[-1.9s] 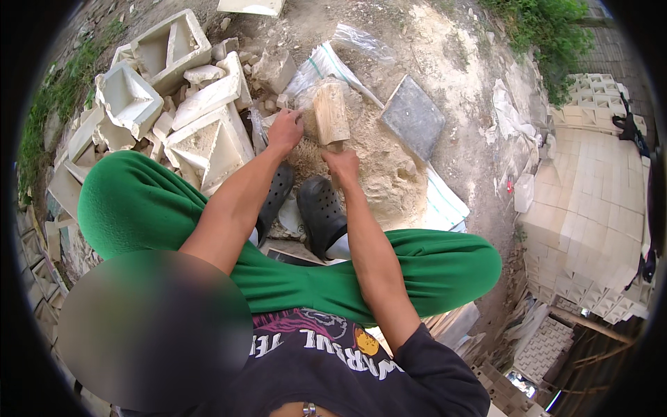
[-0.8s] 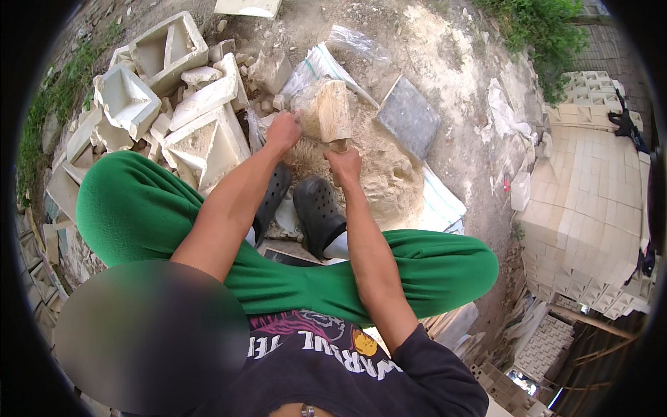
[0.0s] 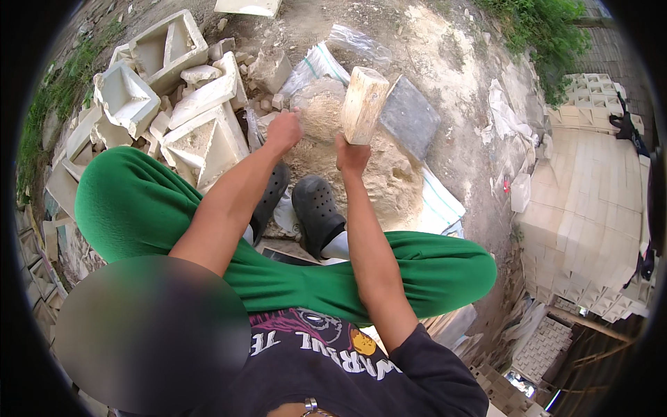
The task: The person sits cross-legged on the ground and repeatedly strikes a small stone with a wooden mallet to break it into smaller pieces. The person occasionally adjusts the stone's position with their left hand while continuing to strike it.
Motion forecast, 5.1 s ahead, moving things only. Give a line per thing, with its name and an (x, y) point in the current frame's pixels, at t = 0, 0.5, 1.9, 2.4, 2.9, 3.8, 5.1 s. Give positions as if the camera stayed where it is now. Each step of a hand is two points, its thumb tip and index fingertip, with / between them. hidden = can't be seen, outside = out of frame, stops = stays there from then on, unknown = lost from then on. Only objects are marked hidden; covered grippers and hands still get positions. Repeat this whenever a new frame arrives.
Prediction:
wooden mallet: (364, 108) (365, 105) (335, 101) (337, 115) (397, 142) (387, 152) (388, 147)
left hand: (297, 124)/(297, 112) (295, 124)/(295, 113) (295, 125)/(294, 118) (300, 124)/(296, 111) (349, 157)/(347, 128) (340, 155)/(337, 126) (351, 145)/(352, 120)
right hand: (339, 137)/(346, 137) (338, 134)/(344, 135) (326, 142)/(335, 145) (332, 155)/(338, 160) (368, 183)/(371, 186) (356, 171)/(354, 175) (358, 168)/(355, 173)

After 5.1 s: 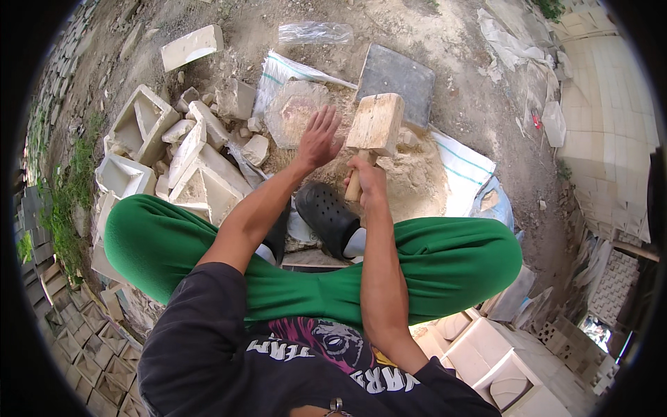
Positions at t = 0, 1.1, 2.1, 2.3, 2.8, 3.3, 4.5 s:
wooden mallet: (375, 127) (356, 128) (348, 129) (344, 132) (362, 128) (364, 126) (335, 125)
left hand: (342, 138)/(333, 112) (303, 145)/(290, 128) (312, 145)/(288, 127) (305, 130)/(281, 111) (314, 127)/(292, 105) (342, 147)/(336, 123) (267, 161)/(266, 161)
right hand: (350, 161)/(351, 167) (341, 168)/(344, 173) (337, 171)/(340, 175) (333, 175)/(339, 177) (344, 167)/(347, 171) (347, 166)/(350, 169) (322, 168)/(326, 174)

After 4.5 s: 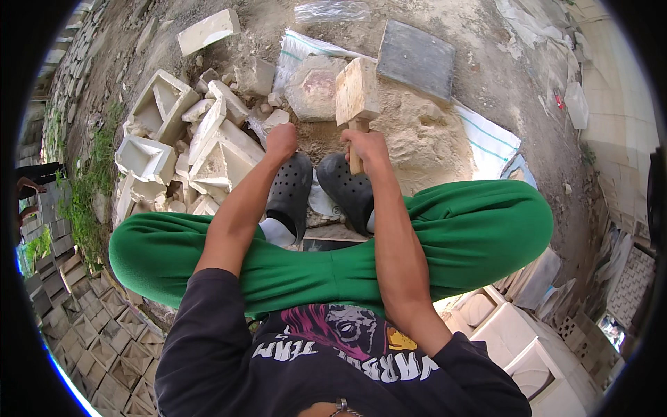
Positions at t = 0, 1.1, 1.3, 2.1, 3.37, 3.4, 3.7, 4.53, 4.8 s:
wooden mallet: (356, 96) (354, 98) (355, 97) (345, 97) (344, 87) (344, 86) (336, 88) (337, 88) (340, 83)
left hand: (290, 137)/(289, 136) (306, 141)/(305, 135) (302, 127)/(299, 124) (310, 85)/(310, 81) (321, 100)/(318, 93) stops
right hand: (345, 138)/(349, 146) (344, 139)/(349, 147) (344, 139)/(348, 147) (341, 141)/(349, 143) (347, 127)/(359, 123) (348, 126)/(360, 122) (337, 124)/(353, 118) (336, 121)/(346, 124) (336, 118)/(342, 122)

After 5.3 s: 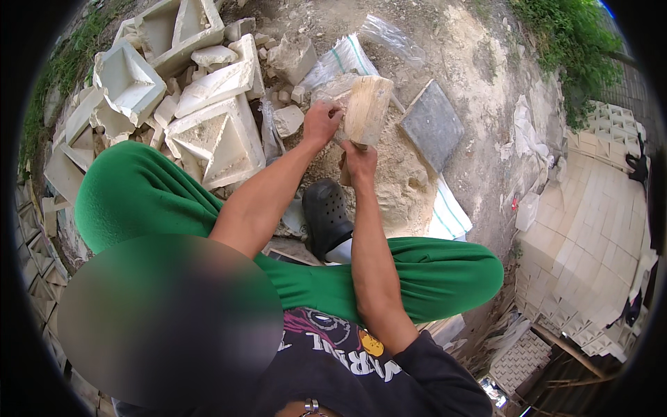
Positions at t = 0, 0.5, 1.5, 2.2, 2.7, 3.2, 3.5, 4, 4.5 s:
wooden mallet: (368, 113) (364, 106) (356, 111) (350, 106) (351, 104) (362, 107) stops
small pale stone: (340, 111) (333, 108) (330, 114) (322, 110) hidden hidden hidden hidden hidden
left hand: (340, 112)/(337, 108) (330, 111)/(329, 103) (323, 127)/(327, 111) (316, 123)/(321, 111) (305, 108)/(303, 104) (338, 98)/(329, 85) (383, 85)/(377, 69) (323, 84)/(315, 75) (306, 44)/(306, 26)
right hand: (344, 142)/(344, 147) (342, 137)/(345, 144) (336, 140)/(343, 148) (339, 144)/(344, 151) (339, 141)/(346, 147) (342, 145)/(346, 149) (363, 142)/(365, 142) (364, 146)/(371, 147) (359, 148)/(362, 147)

